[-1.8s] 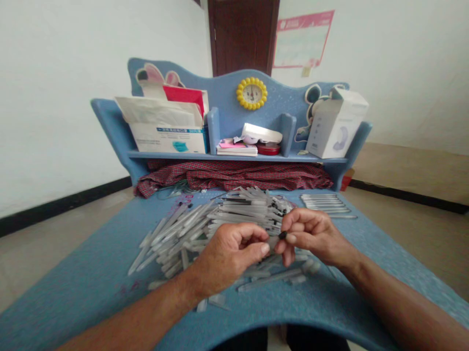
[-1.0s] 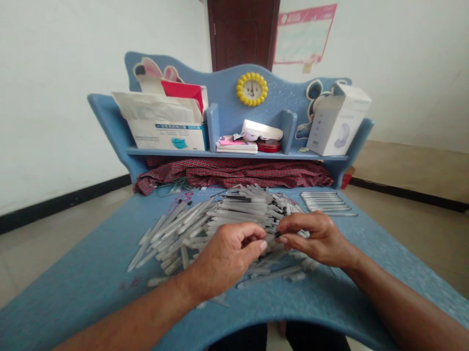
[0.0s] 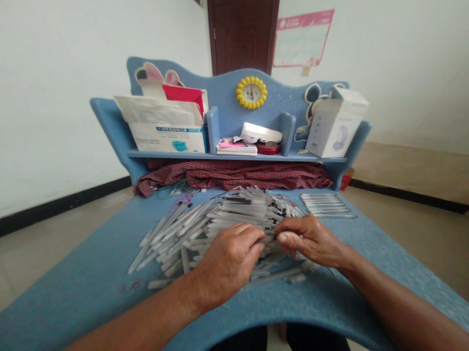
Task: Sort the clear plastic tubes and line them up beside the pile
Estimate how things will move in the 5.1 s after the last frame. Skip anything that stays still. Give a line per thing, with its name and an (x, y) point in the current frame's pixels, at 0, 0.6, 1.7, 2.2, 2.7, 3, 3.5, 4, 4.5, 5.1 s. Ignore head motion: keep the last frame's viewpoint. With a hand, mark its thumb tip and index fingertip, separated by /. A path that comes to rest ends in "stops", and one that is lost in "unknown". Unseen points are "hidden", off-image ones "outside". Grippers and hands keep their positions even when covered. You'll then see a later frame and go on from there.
clear plastic pen tube: (267, 238) (267, 239) (269, 239) (266, 234) (266, 234) (263, 225) (244, 232) (249, 232) (249, 224) (253, 226)
left hand: (262, 244)/(266, 246) (262, 245)/(266, 248) (262, 245)/(265, 250) (258, 241)/(261, 243) (256, 242)/(257, 249) (260, 235)/(258, 237) (256, 222)/(253, 222) (259, 224)/(256, 221) (253, 214)/(249, 215) (256, 218)/(252, 218)
right hand: (276, 242)/(280, 248) (275, 247)/(280, 253) (274, 243)/(282, 255) (278, 233)/(285, 248) (276, 234)/(284, 250) (281, 226)/(288, 239) (295, 257)/(297, 260) (303, 258)/(302, 262) (291, 256)/(293, 256) (281, 259)/(277, 264)

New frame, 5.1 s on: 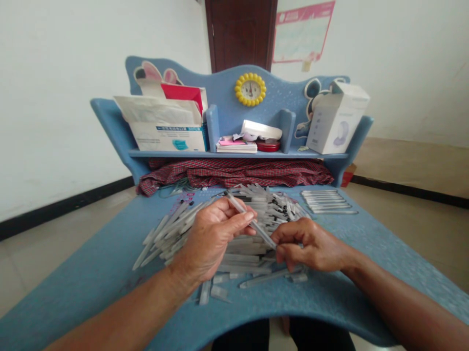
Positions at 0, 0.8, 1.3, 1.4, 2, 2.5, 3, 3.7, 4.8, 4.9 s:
clear plastic pen tube: (253, 222) (243, 216) (244, 218) (245, 219) (259, 231) (272, 253) (326, 213) (325, 211) (334, 214) (334, 214)
clear plastic pen tube: (268, 277) (268, 277) (268, 277) (268, 277) (268, 277) (268, 277) (268, 277) (268, 277) (288, 271) (287, 270)
clear pen cap: (278, 249) (274, 232) (269, 231) (269, 231) (277, 262) (258, 294) hidden hidden hidden hidden
left hand: (256, 215)/(251, 214) (256, 220)/(254, 222) (258, 221)/(254, 225) (260, 223)/(257, 225) (260, 215)/(250, 231) (269, 224)/(255, 250) (276, 248)/(265, 262) (276, 256)/(267, 267) (267, 280)/(266, 288) (266, 276)/(266, 287)
right hand: (281, 254)/(277, 260) (274, 240)/(270, 241) (276, 239)/(272, 241) (277, 239)/(273, 242) (281, 237)/(269, 229) (274, 266)/(263, 255) (348, 213)/(340, 217) (337, 211)/(331, 211) (319, 263)/(319, 266) (317, 270)/(316, 272)

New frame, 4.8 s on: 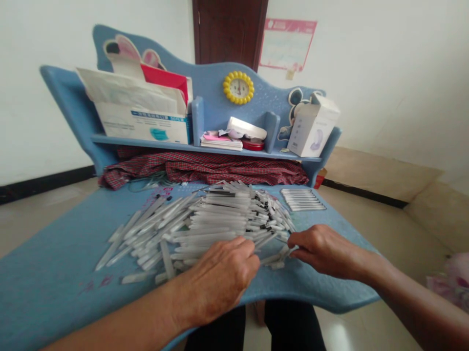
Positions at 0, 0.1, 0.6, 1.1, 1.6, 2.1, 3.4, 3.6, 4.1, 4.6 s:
clear plastic pen tube: (268, 260) (268, 260) (269, 258) (261, 239) (262, 220) (245, 218) (239, 204) (245, 213) (262, 235) (257, 220)
thin pen refill: (292, 250) (290, 254) (292, 245) hidden hidden hidden (294, 245) (298, 254) (303, 244) (282, 242)
left hand: (249, 271)/(247, 279) (247, 268)/(247, 278) (243, 268)/(249, 278) (253, 252)/(251, 258) (252, 235)/(250, 242) (249, 225)/(250, 225) (227, 219)/(238, 214) (232, 220)/(242, 215) (244, 237)/(251, 238) (251, 237)/(256, 235)
right hand: (295, 253)/(294, 255) (293, 259)/(292, 261) (296, 249)/(299, 254) (307, 252)/(311, 261) (314, 261)/(318, 270) (312, 270)/(320, 277) (326, 272)/(341, 290) (331, 277)/(350, 293) (326, 252)/(333, 260) (291, 248)/(293, 249)

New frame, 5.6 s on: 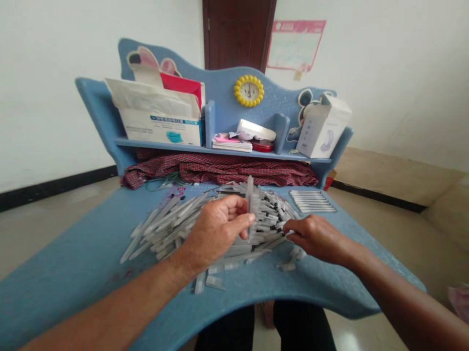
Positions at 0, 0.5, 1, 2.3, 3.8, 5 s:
clear plastic pen tube: (250, 208) (254, 210) (256, 209) (272, 240) (277, 248) (251, 205)
black pen tip: hidden (281, 229) (289, 229) (294, 232) (297, 236) hidden
left hand: (255, 218)/(253, 219) (257, 223)/(255, 224) (257, 227)/(257, 228) (260, 255)/(267, 266) (265, 268)/(265, 273) (241, 222)/(241, 224)
right hand: (292, 237)/(289, 240) (290, 236)/(283, 235) (295, 231)/(293, 234) (303, 234)/(307, 245) (299, 239)/(303, 247) (264, 196)/(272, 203)

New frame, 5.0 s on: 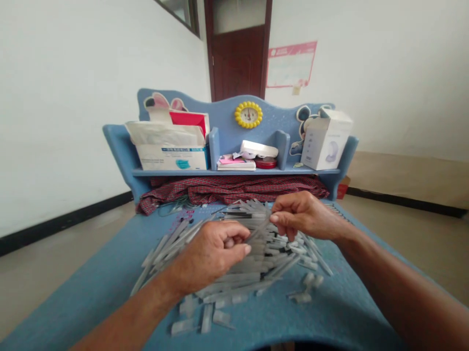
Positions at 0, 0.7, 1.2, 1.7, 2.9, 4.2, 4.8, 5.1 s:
clear plastic pen tube: (256, 229) (256, 226) (258, 226) (260, 223) (246, 229) (231, 223) (235, 227) (235, 227)
clear pen cap: hidden hidden hidden hidden (301, 294) (257, 243) stops
left hand: (247, 248)/(249, 250) (241, 239)/(242, 245) (245, 243)/(243, 245) (246, 241)/(248, 243) (255, 238)/(249, 242) (243, 225)/(240, 229) (249, 231)/(246, 236) (249, 230)/(245, 237)
right hand: (268, 221)/(278, 226) (267, 226)/(286, 244) (268, 226)/(288, 242) (269, 224)/(288, 239) (312, 302)/(302, 295) (254, 245)/(256, 253) (260, 250)/(262, 262) (258, 249)/(260, 261)

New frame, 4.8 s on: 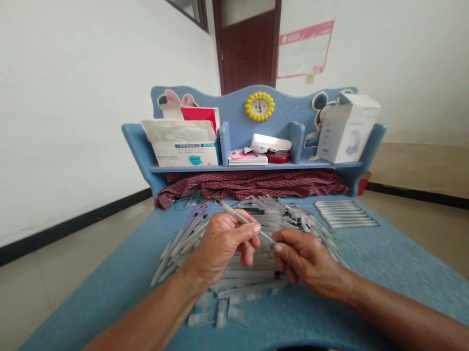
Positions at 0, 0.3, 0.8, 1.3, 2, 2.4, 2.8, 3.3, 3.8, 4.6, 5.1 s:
clear plastic pen tube: (247, 222) (247, 223) (259, 243) (271, 264) (341, 226) (342, 228) hidden hidden hidden hidden hidden
clear pen cap: (274, 246) (272, 243) (274, 276) (275, 305) hidden hidden hidden hidden hidden hidden hidden
left hand: (262, 227)/(259, 232) (263, 226)/(258, 233) (264, 221)/(256, 241) (278, 231)/(261, 257) (274, 242)/(262, 258) (254, 220)/(245, 239) (235, 206)/(230, 224) (243, 215)/(237, 228) (246, 235)/(252, 235) (229, 220)/(232, 220) (229, 220)/(231, 221)
right hand: (274, 247)/(277, 260) (272, 246)/(274, 258) (281, 243)/(264, 233) (278, 271)/(270, 269) (359, 227)/(351, 229) (359, 227)/(348, 228) (347, 225)/(339, 226) (276, 228)/(280, 228) (265, 233)/(271, 238) (277, 210)/(278, 216) (294, 209)/(294, 216)

